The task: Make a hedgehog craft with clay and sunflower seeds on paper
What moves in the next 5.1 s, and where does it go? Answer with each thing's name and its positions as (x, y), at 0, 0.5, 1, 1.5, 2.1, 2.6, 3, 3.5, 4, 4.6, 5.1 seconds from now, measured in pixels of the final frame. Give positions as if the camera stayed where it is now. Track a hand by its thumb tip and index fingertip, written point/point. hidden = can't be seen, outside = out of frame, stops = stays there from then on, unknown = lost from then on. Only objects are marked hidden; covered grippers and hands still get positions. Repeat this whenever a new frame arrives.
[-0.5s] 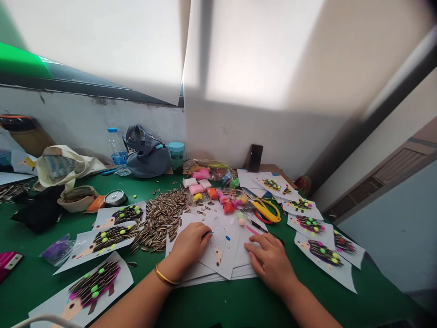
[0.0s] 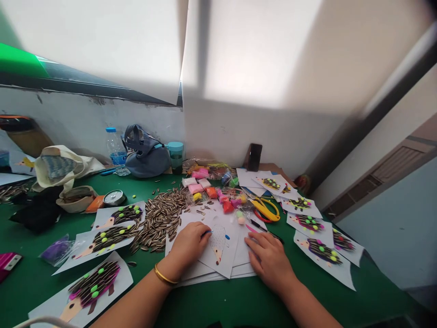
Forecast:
small blue clay piece: hidden hidden hidden hidden (247, 245) (246, 247) (245, 246) (243, 245) (228, 243) (224, 244) (225, 244)
right hand: (253, 251)/(245, 242) (257, 254)/(248, 242) (255, 256)/(246, 244) (255, 256)/(245, 245) (259, 251)/(248, 240) (256, 255)/(246, 245) (254, 255)/(245, 248) (249, 246)/(245, 241) (236, 244)/(234, 246) (231, 244)/(229, 247) (233, 245)/(228, 244)

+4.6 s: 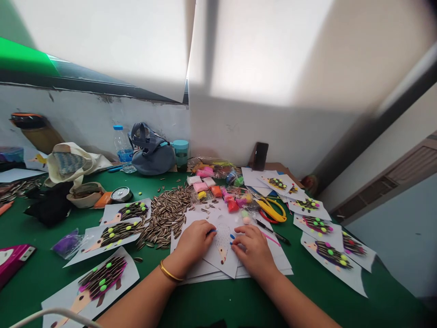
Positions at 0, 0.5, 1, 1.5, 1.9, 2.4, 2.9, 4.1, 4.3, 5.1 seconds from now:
blue clay lump: (210, 231) (210, 233) (211, 232) (212, 232) (194, 216) (201, 225) hidden (200, 221) stops
left hand: (214, 233)/(216, 232) (215, 233)/(217, 232) (214, 233)/(217, 232) (214, 234)/(217, 232) (201, 217)/(198, 212) (207, 226)/(206, 223) (208, 249)/(212, 224) (215, 255)/(220, 239) (213, 259)/(220, 236) (213, 260)/(219, 234)
right hand: (236, 243)/(234, 246) (238, 244)/(233, 243) (237, 247)/(229, 244) (239, 250)/(229, 245) (247, 246)/(237, 231) (249, 250)/(238, 243) (246, 251)/(237, 246) (240, 257)/(231, 247) (236, 257)/(227, 246) (237, 256)/(226, 249)

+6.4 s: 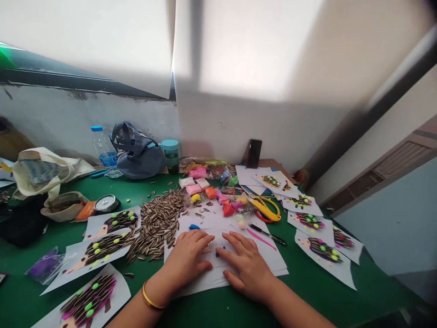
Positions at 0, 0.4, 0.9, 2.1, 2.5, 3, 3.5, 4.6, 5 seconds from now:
right hand: (228, 273)/(217, 253) (229, 276)/(216, 257) (228, 272)/(219, 251) (232, 266)/(223, 258) (234, 263)/(224, 253) (228, 271)/(218, 254) (226, 275)/(217, 261) (231, 262)/(223, 251) (243, 250)/(237, 241)

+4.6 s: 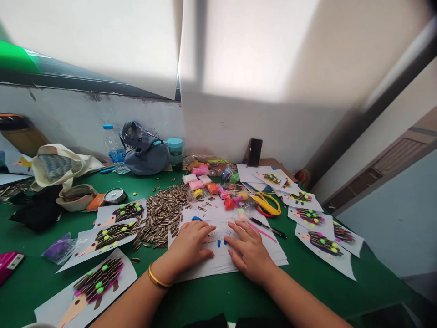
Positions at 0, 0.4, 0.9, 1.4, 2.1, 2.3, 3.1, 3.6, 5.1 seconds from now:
pink sculpting tool: (263, 232) (260, 232) (257, 232) (241, 233) (237, 238) (236, 238) (235, 239) (235, 240) (229, 241)
left hand: (211, 253)/(216, 230) (211, 253)/(216, 229) (211, 253)/(216, 232) (221, 269)/(229, 251) (221, 267)/(225, 255) (221, 270)/(229, 252) (220, 272)/(229, 249) (220, 271)/(229, 249) (214, 272)/(223, 254)
right hand: (232, 250)/(224, 240) (243, 239)/(238, 231) (263, 234)/(261, 236) (245, 234)/(242, 235) (239, 236)/(233, 237) (240, 238)/(231, 237) (237, 236)/(230, 237) (236, 236)/(231, 238) (230, 239)/(224, 241)

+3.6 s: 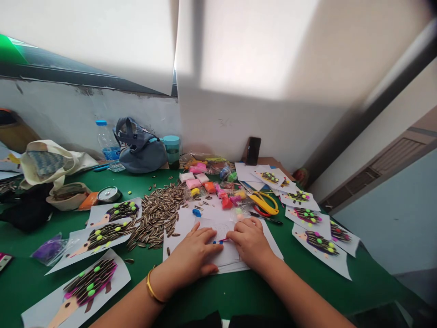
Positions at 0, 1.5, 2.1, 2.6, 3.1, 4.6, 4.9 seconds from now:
pink sculpting tool: (231, 241) (226, 241) (236, 237) (237, 237) (232, 240) (232, 247) (229, 251)
left hand: (216, 272)/(225, 249) (210, 272)/(219, 255) (210, 271)/(219, 239) (219, 278)/(223, 240) (222, 276)/(225, 246) (213, 259)/(218, 232) (213, 260)/(218, 232)
right hand: (233, 236)/(227, 238) (227, 239)/(221, 241) (239, 237)/(234, 238) (242, 237)/(234, 236) (236, 241)/(228, 238) (232, 244)/(232, 248) (228, 247)/(228, 251)

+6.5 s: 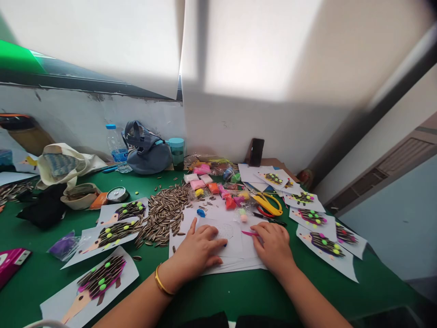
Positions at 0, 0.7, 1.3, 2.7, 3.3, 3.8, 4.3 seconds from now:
pink sculpting tool: (253, 234) (268, 241) stops
left hand: (221, 261)/(228, 243) (216, 252)/(224, 228) (214, 253)/(224, 227) (204, 237)/(206, 236) (213, 252)/(217, 232) (214, 258)/(219, 230) (214, 259)/(219, 231)
right hand: (256, 235)/(251, 229) (236, 249)/(229, 242) (231, 253)/(225, 245) (243, 243)/(234, 229) (242, 243)/(233, 232) (233, 250)/(226, 243) (230, 262)/(222, 253)

